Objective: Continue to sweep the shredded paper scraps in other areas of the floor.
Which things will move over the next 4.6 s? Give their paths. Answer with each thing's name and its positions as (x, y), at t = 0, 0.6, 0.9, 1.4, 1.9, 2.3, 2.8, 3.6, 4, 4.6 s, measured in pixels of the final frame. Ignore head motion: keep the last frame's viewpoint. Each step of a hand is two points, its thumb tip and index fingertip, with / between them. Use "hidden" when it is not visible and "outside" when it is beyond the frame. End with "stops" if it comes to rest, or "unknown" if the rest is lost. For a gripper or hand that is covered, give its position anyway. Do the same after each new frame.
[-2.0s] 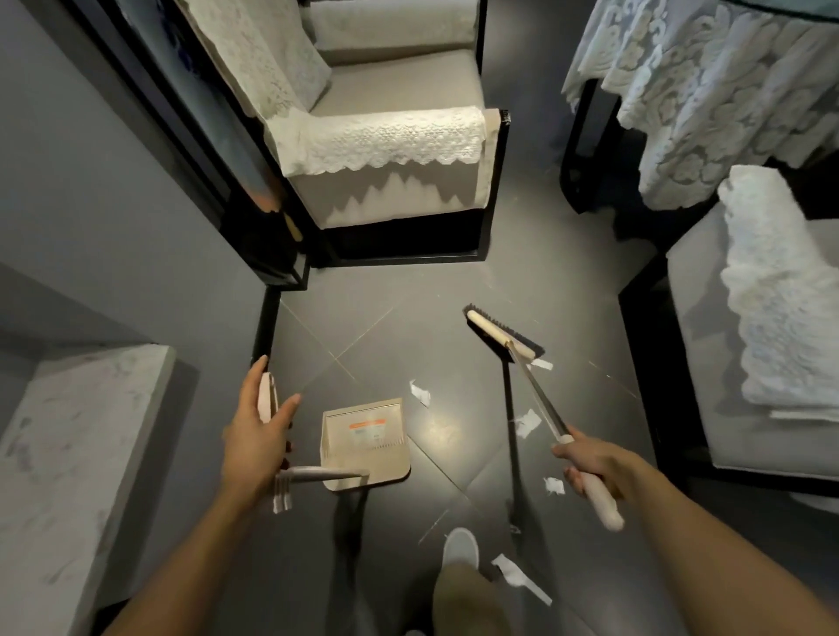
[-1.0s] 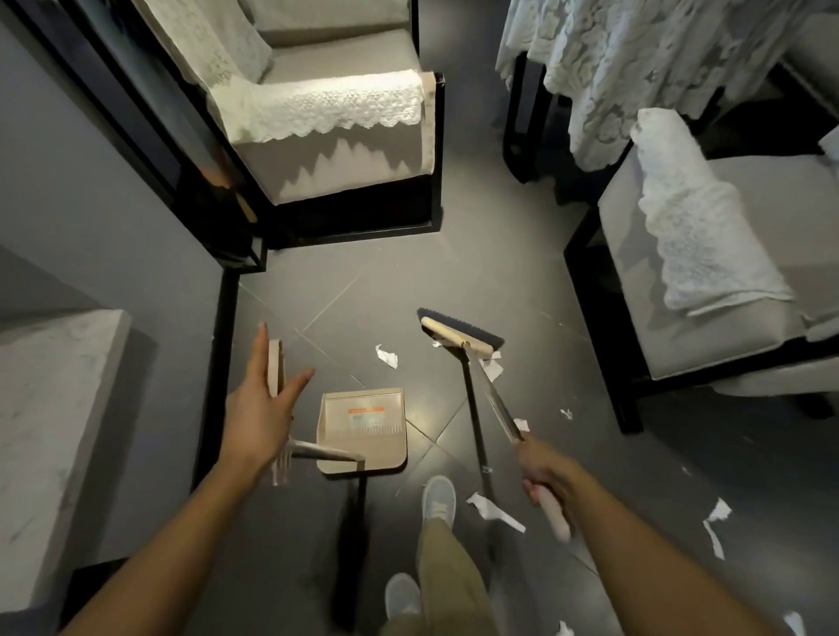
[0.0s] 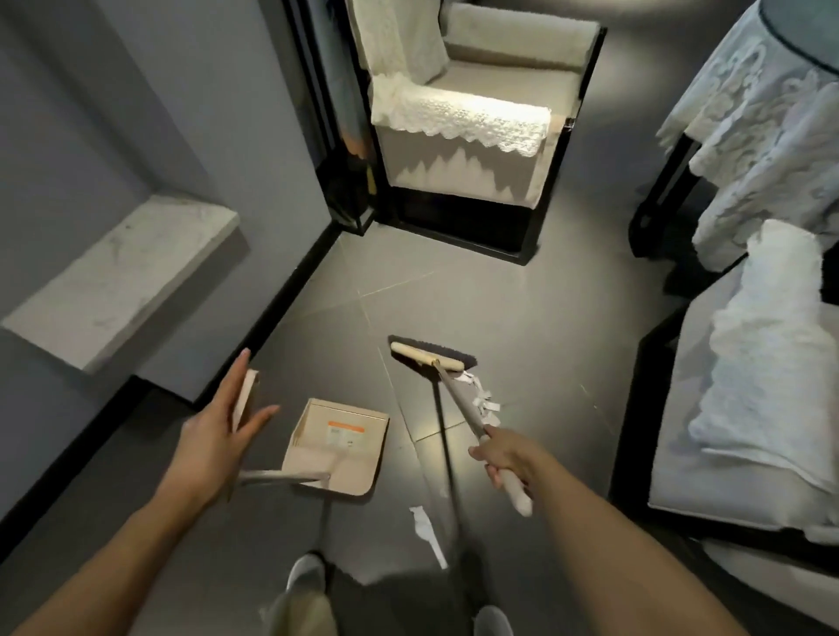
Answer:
beige broom with metal handle: (448, 380) outside outside (588, 553) outside outside outside outside outside outside
beige long-handled dustpan: (332, 449) outside outside outside outside outside outside outside hidden hidden
pile of white paper scraps: (480, 400) (480, 400) (480, 400) (480, 400) outside outside outside outside outside outside
left hand: (274, 406)/(245, 346) outside outside outside outside outside outside outside unknown
right hand: (473, 447)/(480, 435) outside outside outside/(613, 625) outside outside outside outside outside outside

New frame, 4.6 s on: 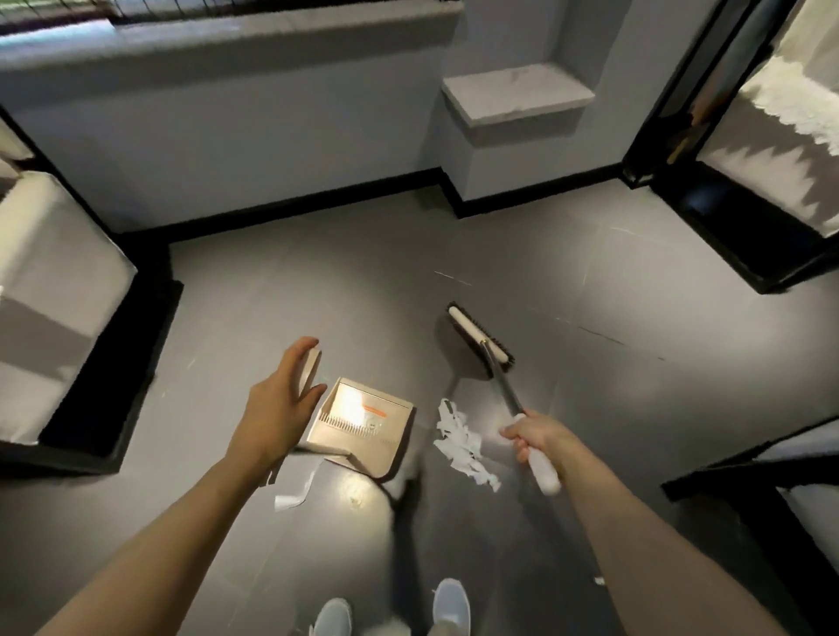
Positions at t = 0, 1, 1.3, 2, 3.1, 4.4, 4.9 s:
beige broom with metal handle: (496, 367) outside outside outside outside outside hidden
beige long-handled dustpan: (357, 429) outside outside outside hidden hidden hidden
pile of white paper scraps: (461, 446) outside outside outside outside outside outside
left hand: (327, 384)/(314, 337) outside outside outside unknown
right hand: (507, 440)/(506, 423) outside outside outside unknown

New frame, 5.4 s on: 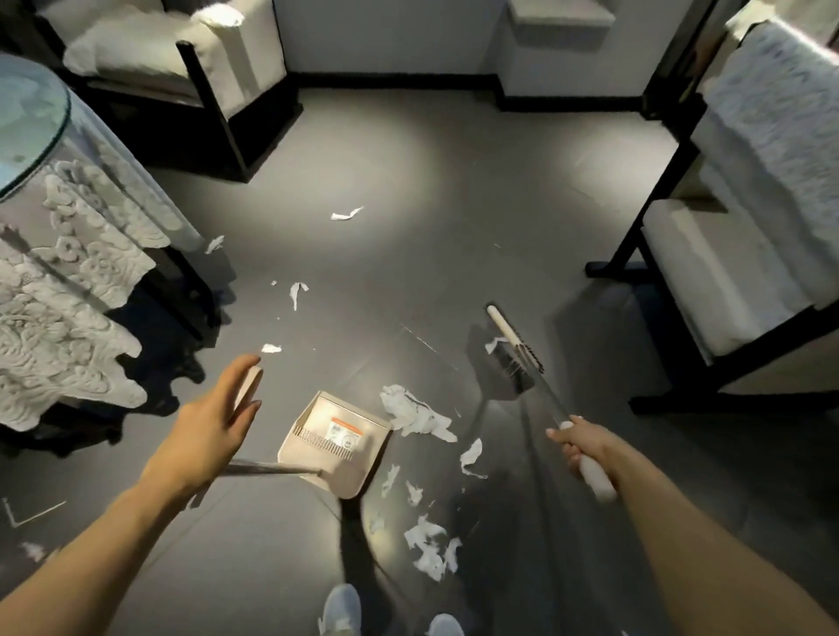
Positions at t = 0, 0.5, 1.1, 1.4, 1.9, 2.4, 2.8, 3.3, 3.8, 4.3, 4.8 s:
beige broom with metal handle: (532, 370) (483, 383) (429, 625) (470, 622) (602, 515) (542, 581) outside outside outside outside outside
beige long-handled dustpan: (332, 445) (333, 485) outside outside outside outside outside outside outside outside outside
pile of white paper scraps: (416, 413) (416, 413) (392, 547) (413, 532) (413, 532) (413, 532) (385, 568) (386, 558) (306, 623) outside outside
left hand: (263, 402)/(261, 355) (263, 469)/(257, 420) outside outside outside/(245, 621) outside/(241, 608) outside outside/(183, 614) outside outside outside
right hand: (551, 435)/(564, 414) (508, 443)/(512, 423) outside outside (620, 609)/(636, 568) outside outside outside outside outside outside

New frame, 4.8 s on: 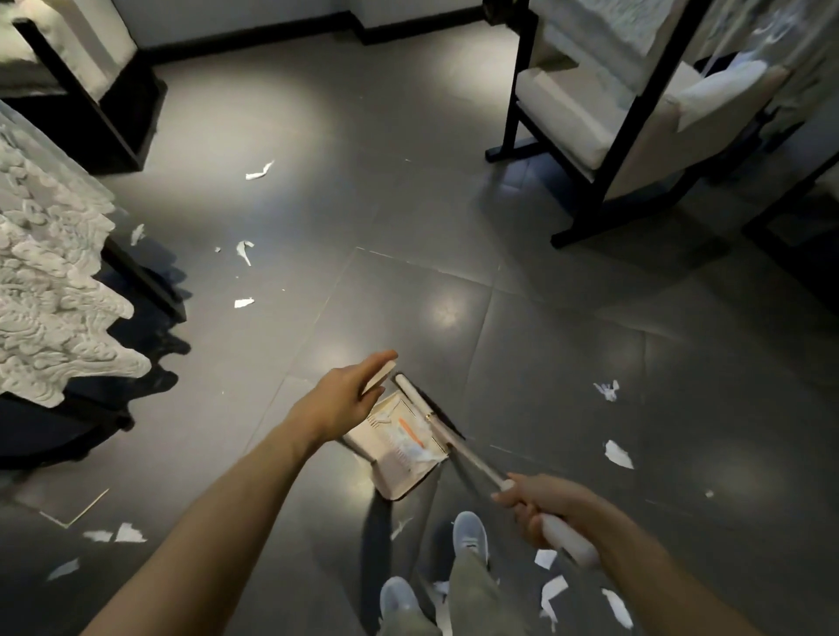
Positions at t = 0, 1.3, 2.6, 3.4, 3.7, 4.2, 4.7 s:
beige broom with metal handle: (452, 441) (785, 433) outside outside outside outside outside
beige long-handled dustpan: (395, 446) (701, 519) outside outside outside outside outside
pile of white paper scraps: (405, 439) (529, 438) outside outside outside outside outside
left hand: (384, 383)/(395, 345) (657, 520)/(641, 473) outside outside outside outside outside
right hand: (498, 508)/(493, 496) (838, 518)/(821, 476) outside outside outside outside outside

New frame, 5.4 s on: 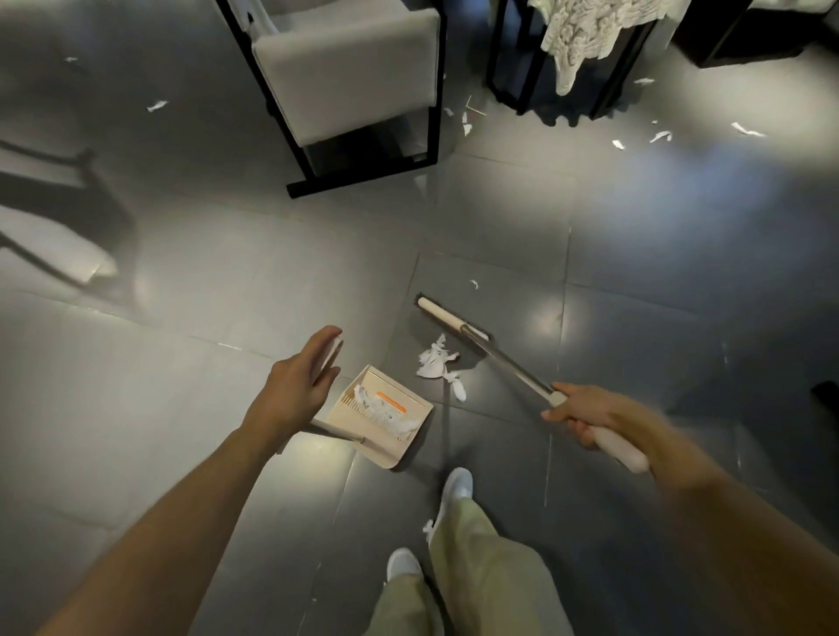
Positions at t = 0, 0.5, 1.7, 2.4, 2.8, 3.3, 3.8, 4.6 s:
beige broom with metal handle: (492, 350) (519, 318) (604, 348) (644, 400) (582, 458) outside outside outside
beige long-handled dustpan: (376, 417) (433, 412) (559, 421) (622, 581) outside outside outside outside
pile of white paper scraps: (384, 410) (438, 405) (566, 412) (622, 568) outside outside outside outside
left hand: (340, 365)/(337, 323) (388, 377)/(377, 335) (517, 409)/(500, 369) (551, 583)/(527, 541) outside outside outside outside
right hand: (547, 420)/(542, 391) (564, 374)/(558, 357) (644, 392)/(647, 386) (703, 438)/(685, 422) (634, 503)/(621, 492) outside outside outside

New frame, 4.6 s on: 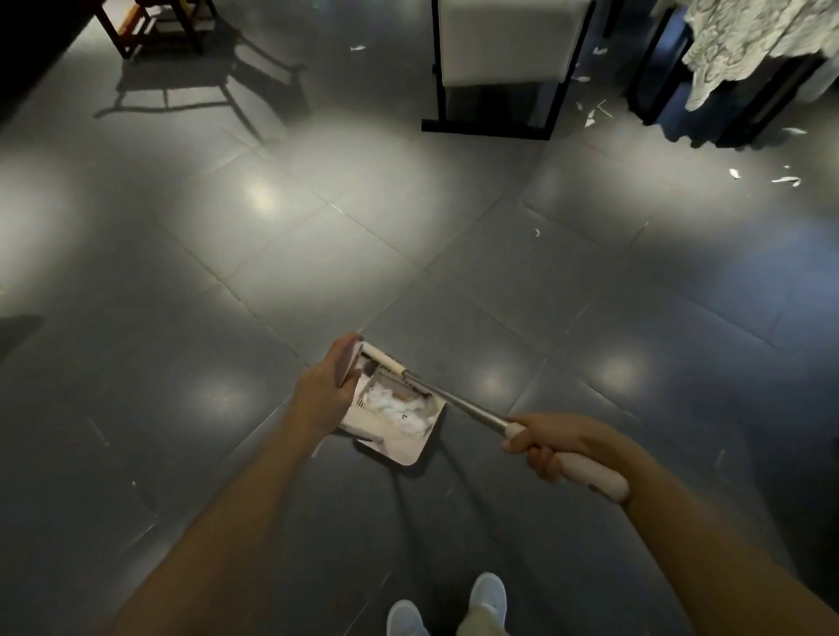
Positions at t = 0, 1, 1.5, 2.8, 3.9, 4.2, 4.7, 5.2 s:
beige broom with metal handle: (452, 399) (594, 138) (584, 120) outside outside outside outside outside
beige long-handled dustpan: (391, 416) (534, 141) (544, 108) (390, 3) outside outside outside outside
pile of white paper scraps: (396, 408) (538, 137) (548, 105) outside outside outside outside outside
left hand: (359, 368)/(356, 330) (517, 113)/(523, 90) (530, 81)/(532, 66) outside outside outside outside outside
right hand: (504, 451)/(494, 440) (603, 171)/(606, 168) (594, 148)/(594, 147) (443, 21)/(443, 14) outside outside outside outside

